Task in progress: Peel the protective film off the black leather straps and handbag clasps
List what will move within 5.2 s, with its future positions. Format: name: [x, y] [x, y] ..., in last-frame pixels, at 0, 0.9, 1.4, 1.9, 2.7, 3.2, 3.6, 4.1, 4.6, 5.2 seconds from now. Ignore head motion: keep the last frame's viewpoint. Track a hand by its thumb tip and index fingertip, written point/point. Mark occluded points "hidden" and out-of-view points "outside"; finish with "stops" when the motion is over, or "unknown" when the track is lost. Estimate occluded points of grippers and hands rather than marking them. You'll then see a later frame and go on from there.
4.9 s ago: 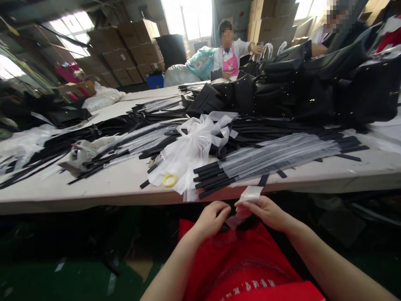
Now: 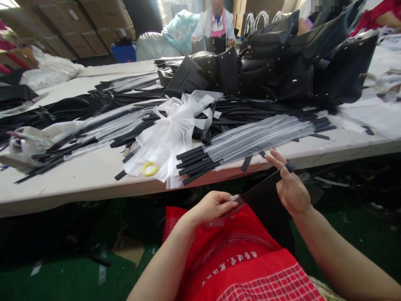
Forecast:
translucent white plastic sleeve: [223, 217] [230, 207] [230, 202] [226, 202] [246, 174] [281, 137] [263, 130] hidden hidden hidden
black leather strap: [269, 182] [266, 178] [256, 168] [241, 179] [251, 169] [281, 136] [263, 130] hidden hidden hidden
translucent white plastic sleeve: hidden hidden hidden hidden hidden hidden hidden [217, 120] [238, 180] [236, 188]
left hand: [241, 204]/[238, 213] [245, 192]/[239, 208] [244, 187]/[241, 197] [239, 180]/[239, 189] [233, 197]/[232, 202] [211, 175]/[209, 184] [209, 145]/[207, 140] [229, 137]/[226, 140] [227, 199]/[227, 205] [226, 201]/[223, 207]
right hand: [284, 168]/[269, 156] [275, 160]/[254, 155] [270, 143]/[249, 144] [270, 137]/[249, 141] [285, 126]/[270, 136] [361, 89]/[347, 98] unknown

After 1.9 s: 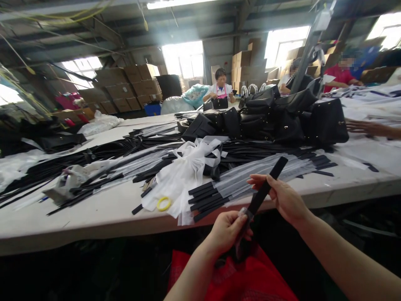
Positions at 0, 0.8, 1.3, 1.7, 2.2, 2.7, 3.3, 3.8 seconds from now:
translucent white plastic sleeve: [238, 239] [254, 208] [281, 174] [265, 168] hidden hidden hidden hidden
black leather strap: [250, 214] [258, 204] [281, 173] [265, 168] hidden hidden hidden hidden
translucent white plastic sleeve: hidden hidden hidden hidden [225, 160] [248, 217] [247, 225] [242, 235]
left hand: [248, 214]/[250, 226] [244, 233]/[244, 241] [222, 210]/[220, 220] [219, 181]/[217, 176] [236, 173]/[233, 177] [240, 240]/[240, 247] [238, 242]/[235, 249] [232, 233]/[231, 227]
right hand: [267, 175]/[252, 178] [279, 166]/[269, 174] [338, 135]/[330, 142] unknown

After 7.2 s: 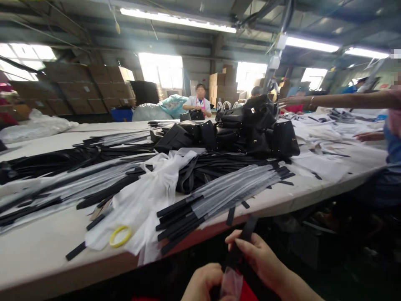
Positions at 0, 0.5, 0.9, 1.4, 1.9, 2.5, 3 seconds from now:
translucent white plastic sleeve: [232, 285] [203, 283] [201, 284] [206, 271] [217, 265] [213, 274] [219, 271]
black leather strap: [244, 237] [251, 230] [250, 233] [244, 235] [241, 220] [231, 214] [234, 217]
left hand: [236, 296]/outside [209, 283]/[206, 283] [206, 280]/[206, 283] [211, 276]/[205, 280] [222, 264]/[217, 273] [224, 250]/[222, 259] [229, 248]/[227, 259]
right hand: [237, 235]/[229, 237] [255, 225]/[247, 224] [252, 227]/[244, 227] [243, 224]/[234, 230] [240, 210]/[227, 206] [225, 220]/[213, 214] [227, 213]/[214, 207]

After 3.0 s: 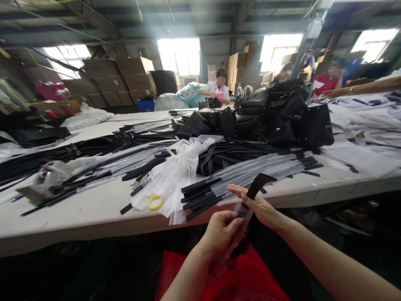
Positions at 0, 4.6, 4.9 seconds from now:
translucent white plastic sleeve: hidden [213, 158] [242, 208]
left hand: [245, 221]/[242, 231] [214, 161]/[219, 160] [241, 236]/[247, 231]
right hand: [245, 192]/[232, 187] [256, 207]/[251, 203] [244, 198]/[232, 202]

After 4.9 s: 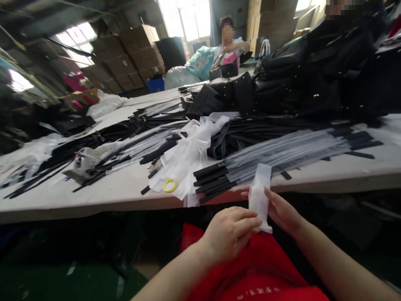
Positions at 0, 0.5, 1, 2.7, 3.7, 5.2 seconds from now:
translucent white plastic sleeve: [259, 198] [248, 214] [234, 223] [232, 213] [247, 227] [241, 221]
black leather strap: hidden hidden hidden [253, 120] [301, 159] [283, 170]
left hand: [257, 230]/[266, 224] [237, 218]/[237, 215] [241, 207]/[238, 211] [228, 213]/[227, 216] [257, 242]/[248, 234] [243, 210]/[247, 221]
right hand: [263, 186]/[248, 189] [242, 218]/[236, 222] [246, 219]/[244, 199] [253, 123]/[247, 117] [256, 184]/[246, 188] [257, 186]/[245, 186]

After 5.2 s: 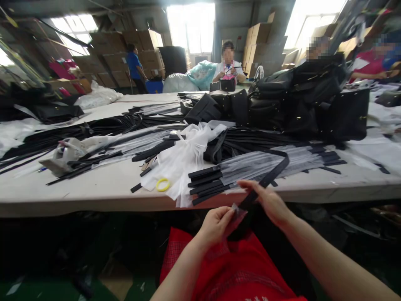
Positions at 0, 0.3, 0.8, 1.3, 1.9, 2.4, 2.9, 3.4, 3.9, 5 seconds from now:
translucent white plastic sleeve: [232, 222] [234, 223] [235, 200] [239, 198] [227, 218] [283, 165] hidden hidden hidden hidden
black leather strap: [271, 176] [262, 183] [257, 165] [257, 167] [229, 212] [286, 163] hidden hidden hidden hidden
bundle of sleeved black straps: [260, 167] [260, 167] [260, 167] [260, 167] [260, 167] [260, 167] [258, 170] [252, 167] [254, 171] [264, 175]
left hand: [236, 210]/[238, 222] [237, 207]/[240, 221] [241, 183]/[242, 196] [248, 167]/[246, 182] [251, 171]/[242, 170] [235, 207]/[232, 202] [224, 190]/[221, 167] [223, 188]/[217, 163] [223, 188]/[223, 178] [225, 183]/[227, 182]
right hand: [250, 188]/[238, 189] [254, 177]/[241, 177] [248, 165]/[235, 164] [276, 129]/[249, 139] [263, 140]/[249, 155] [382, 106]/[364, 109] [312, 165]/[307, 148] [298, 166]/[280, 149] [292, 160]/[281, 154] [304, 164]/[298, 163]

